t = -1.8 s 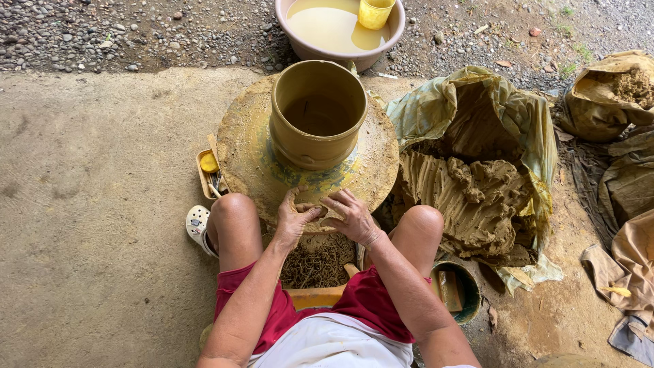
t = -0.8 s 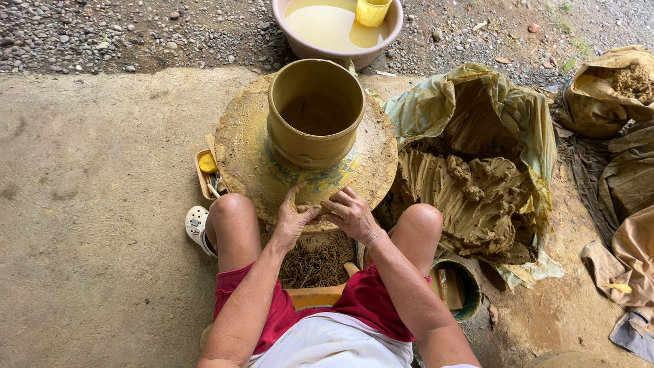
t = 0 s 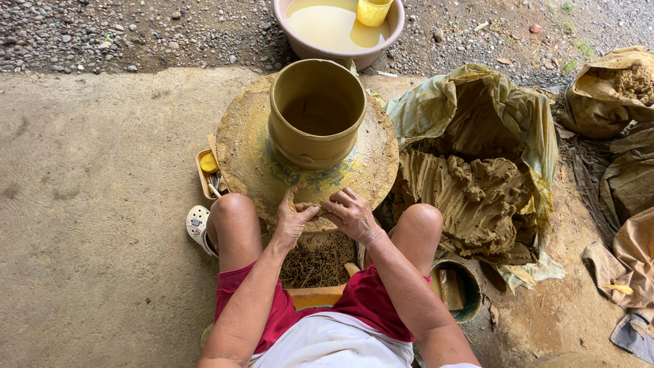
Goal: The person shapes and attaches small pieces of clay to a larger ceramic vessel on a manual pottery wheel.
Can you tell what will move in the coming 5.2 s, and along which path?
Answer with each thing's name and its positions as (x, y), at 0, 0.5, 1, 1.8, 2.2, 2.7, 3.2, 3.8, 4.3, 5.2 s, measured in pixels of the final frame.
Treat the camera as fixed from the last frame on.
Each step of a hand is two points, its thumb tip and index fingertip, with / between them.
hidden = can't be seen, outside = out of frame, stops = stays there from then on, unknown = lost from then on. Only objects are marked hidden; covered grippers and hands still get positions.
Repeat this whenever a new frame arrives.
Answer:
short clay roll: (308, 208) (310, 204) (310, 207) (308, 207) (300, 201) (291, 200) (291, 202) (287, 197) (294, 199) (307, 203)
small clay piece: hidden hidden (325, 210) (327, 208) (331, 189) (328, 166) (327, 162) (329, 161) (320, 159) (320, 159)
left hand: (316, 207)/(304, 184) (322, 213)/(308, 179) (326, 216)/(319, 187) (322, 211)/(307, 183) (314, 204)/(297, 179) (301, 202)/(292, 183) (301, 202)/(293, 185) (297, 200)/(291, 186) (299, 215)/(310, 202) (315, 207)/(309, 189)
right hand: (324, 216)/(323, 204) (326, 210)/(327, 198) (332, 209)/(330, 193) (327, 212)/(326, 201) (335, 190)/(336, 182) (328, 169)/(329, 164) (327, 167)/(327, 163) (332, 162)/(354, 152) (347, 189)/(355, 181) (319, 213)/(320, 200)

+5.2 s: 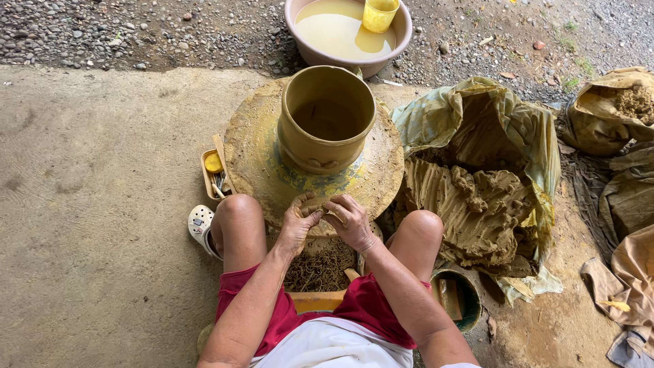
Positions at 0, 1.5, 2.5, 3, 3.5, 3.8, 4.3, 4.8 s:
short clay roll: (312, 206) (310, 211) (309, 215) (307, 217) (305, 218) (304, 218) (305, 218) (307, 213)
left hand: (320, 211)/(314, 193) (320, 210)/(306, 186) (317, 216)/(304, 190) (321, 218)/(305, 190) (314, 216)/(303, 192) (315, 216)/(303, 192) (316, 220)/(299, 192) (315, 218)/(307, 199)

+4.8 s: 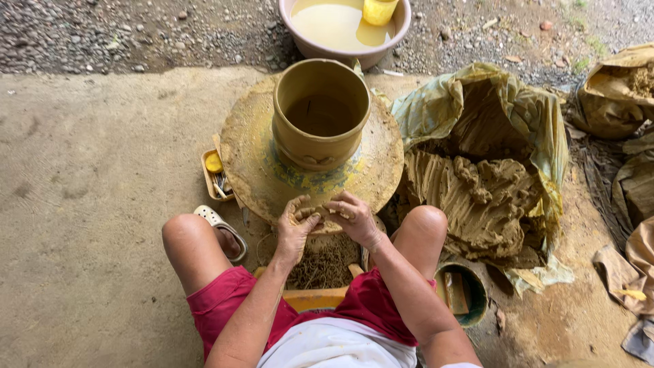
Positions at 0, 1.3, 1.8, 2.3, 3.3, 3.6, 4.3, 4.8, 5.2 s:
small clay piece: (329, 210) (337, 167) (334, 165) (344, 164) (343, 157) stops
left hand: (316, 216)/(308, 197) (291, 218)/(255, 219) (293, 219)/(257, 220) (295, 222)/(255, 220) (281, 218)/(256, 223) (284, 218)/(257, 226) (153, 213)/(135, 230) (245, 202)/(224, 211) (278, 210)/(259, 217)
right hand: (326, 216)/(327, 204) (337, 171)/(337, 164) (332, 169)/(334, 164) (332, 166)/(353, 161) (328, 170)/(362, 166) (329, 165)/(364, 161) (395, 158)/(392, 162) (439, 242)/(440, 233) (449, 165)/(447, 174)

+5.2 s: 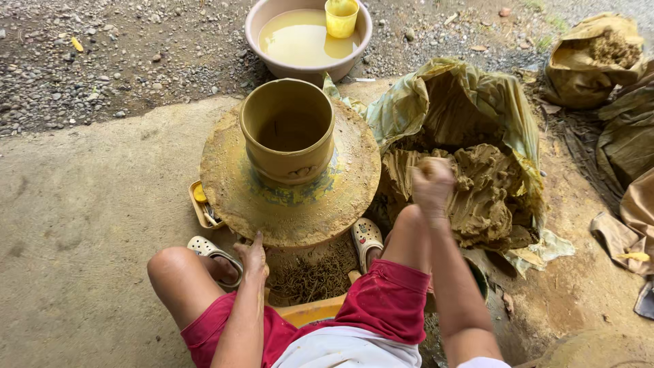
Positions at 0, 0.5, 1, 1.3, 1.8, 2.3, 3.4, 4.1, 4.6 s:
left hand: (260, 228)/(243, 237) (267, 234)/(235, 229) stops
right hand: (419, 163)/(419, 172) (317, 203)/(322, 171) (314, 201)/(321, 168) (315, 202)/(320, 168) (313, 187)/(317, 187) (308, 170)/(324, 172) (306, 176)/(330, 167) (308, 176)/(337, 162) (304, 172)/(330, 160)

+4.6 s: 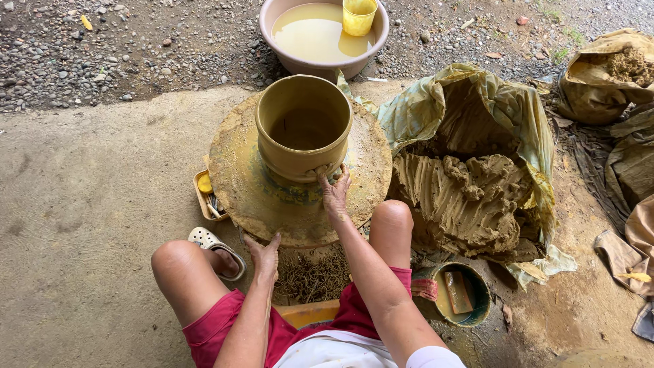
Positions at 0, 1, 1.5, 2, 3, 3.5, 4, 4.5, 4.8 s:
right hand: (317, 171)/(343, 161) (306, 197)/(330, 174) (311, 194)/(330, 170) (317, 187)/(338, 167) (314, 190)/(321, 174) (320, 169)/(360, 140) (333, 176)/(363, 166) (315, 177)/(354, 156) (319, 177)/(355, 154)

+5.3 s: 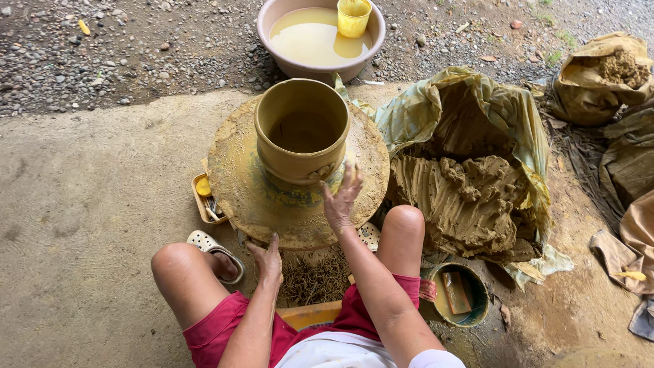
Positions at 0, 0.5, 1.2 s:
right hand: (317, 181)/(350, 159) (315, 190)/(336, 168) (320, 174)/(351, 160)

